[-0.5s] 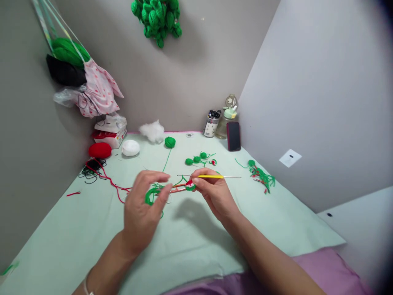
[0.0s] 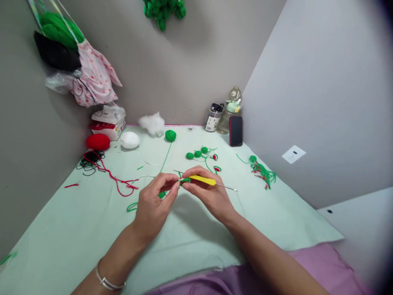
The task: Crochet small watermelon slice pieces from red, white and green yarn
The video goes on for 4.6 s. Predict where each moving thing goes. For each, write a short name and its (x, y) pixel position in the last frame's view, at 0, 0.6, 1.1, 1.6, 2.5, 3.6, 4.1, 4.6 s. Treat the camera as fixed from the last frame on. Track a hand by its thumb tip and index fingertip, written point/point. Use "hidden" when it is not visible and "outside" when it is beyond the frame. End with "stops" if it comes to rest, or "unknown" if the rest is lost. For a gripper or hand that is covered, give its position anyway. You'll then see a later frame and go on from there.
yellow-handled crochet hook: (204, 180) (200, 185) (202, 188) (198, 192) (228, 206) (224, 226) (245, 225) (245, 217)
crocheted watermelon slice: (185, 180) (183, 183) (180, 184) (177, 186) (191, 203) (189, 200) (187, 203) (189, 207)
loose green yarn strand: (134, 206) (134, 206) (134, 206) (134, 206) (140, 195) (148, 193) stops
left hand: (181, 182)/(181, 184) (183, 187)/(179, 187) (177, 179)/(179, 184) (176, 181)/(178, 181) (153, 163)/(164, 197) (192, 194)/(190, 182) (190, 197)/(190, 184) (191, 198)/(190, 182)
right hand: (182, 183)/(184, 179) (182, 182)/(181, 183) (183, 182)/(180, 181) (181, 186)/(176, 184) (194, 202)/(199, 205) (198, 208)/(191, 206) (217, 203)/(207, 199) (212, 207)/(201, 211)

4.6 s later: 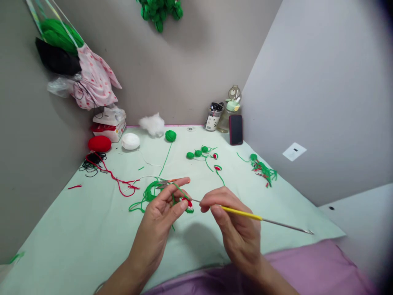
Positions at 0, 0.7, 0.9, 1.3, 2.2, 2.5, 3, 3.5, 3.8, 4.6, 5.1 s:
yellow-handled crochet hook: (242, 214) (244, 215) (242, 215) (243, 220) (244, 223) (237, 204) (233, 245) (230, 225) (227, 187) (226, 188) (237, 202)
crocheted watermelon slice: (189, 206) (190, 207) (190, 207) (191, 208) (194, 211) (196, 210) (193, 210) (192, 207) (193, 209) (195, 212) (191, 213)
left hand: (190, 197)/(189, 181) (188, 197)/(182, 174) (190, 198)/(183, 173) (189, 199)/(182, 172) (194, 204)/(184, 173) (196, 205)/(180, 172) (195, 205)/(182, 175) (192, 205)/(192, 183) (194, 208)/(193, 184) (197, 207)/(194, 185) (193, 201)/(192, 186)
right hand: (211, 205)/(200, 209) (211, 206)/(201, 211) (209, 207)/(200, 212) (211, 209)/(200, 213) (212, 213)/(204, 218) (211, 203)/(203, 212) (207, 213)/(195, 209) (207, 210)/(196, 209) (207, 194)/(204, 205) (219, 189)/(208, 198) (217, 201)/(208, 202)

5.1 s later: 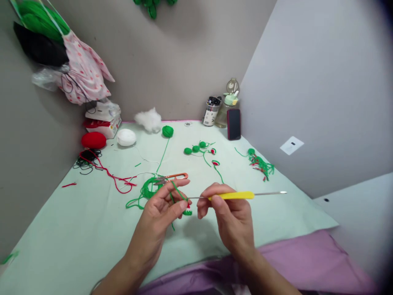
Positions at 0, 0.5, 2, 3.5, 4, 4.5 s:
yellow-handled crochet hook: (235, 196) (239, 198) (228, 223) (235, 280) (241, 279) (251, 269)
loose green yarn strand: (150, 189) (150, 188) (141, 192) (149, 188) stops
left hand: (190, 197)/(188, 182) (190, 195)/(188, 182) (190, 205)/(186, 181) (185, 205)/(178, 185) (175, 206)/(176, 189) (172, 211)/(183, 200)
right hand: (214, 195)/(205, 197) (218, 195)/(207, 195) (203, 206)/(191, 203) (208, 245)/(192, 232) (214, 246)/(196, 233) (213, 236)/(198, 233)

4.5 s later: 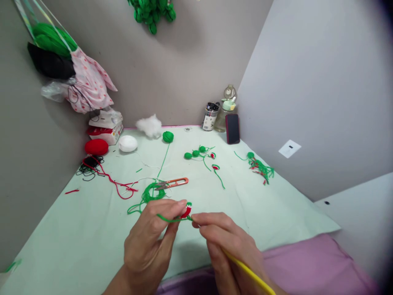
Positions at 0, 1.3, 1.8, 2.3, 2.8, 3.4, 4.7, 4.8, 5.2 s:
yellow-handled crochet hook: (248, 271) (225, 283) (223, 281) (222, 278) (214, 270) (246, 260) (251, 232) stops
left hand: (173, 216)/(183, 204) (185, 210)/(181, 193) (185, 207)/(180, 188) (182, 206)/(179, 188) (187, 208)/(179, 188) (188, 213)/(184, 181) (190, 213)/(191, 189) (190, 214)/(193, 189) (192, 210)/(191, 185)
right hand: (212, 240)/(197, 236) (198, 235)/(184, 230) unknown

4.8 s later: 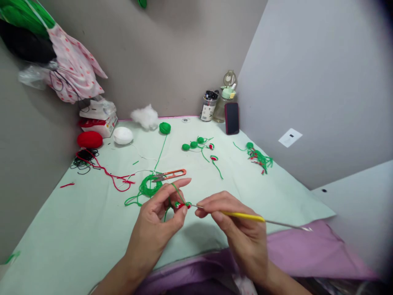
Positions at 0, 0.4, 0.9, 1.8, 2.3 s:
yellow-handled crochet hook: (246, 216) (248, 219) (251, 230) (240, 275) (241, 275)
crocheted watermelon slice: (182, 206) (184, 204) (184, 205) (188, 200) (187, 200)
left hand: (186, 205)/(188, 180) (188, 201)/(187, 176) (190, 201)/(186, 177) (184, 200)/(170, 176) (181, 201)/(168, 177)
right hand: (210, 211)/(201, 211) (213, 211)/(202, 211) (213, 215)/(202, 215) (200, 229)/(193, 226) (205, 238)/(194, 230)

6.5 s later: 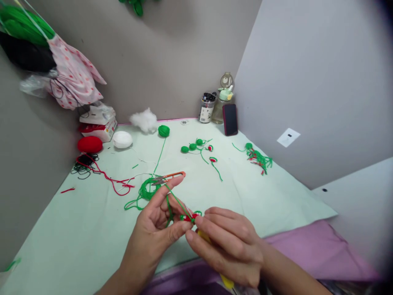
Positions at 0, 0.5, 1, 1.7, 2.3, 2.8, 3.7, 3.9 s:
yellow-handled crochet hook: hidden (237, 270) (247, 268) (248, 271) (246, 270) (243, 267) (248, 267) (252, 271)
crocheted watermelon slice: (190, 217) (183, 206) (175, 204) (178, 203) (182, 205) (185, 209) (180, 204) (180, 206)
left hand: (190, 216)/(179, 177) (181, 207)/(166, 180) (170, 204)/(160, 181) (173, 207)/(173, 203) (176, 209)/(176, 208) (185, 209)/(180, 203) (175, 207)/(168, 199) (172, 209)/(169, 202)

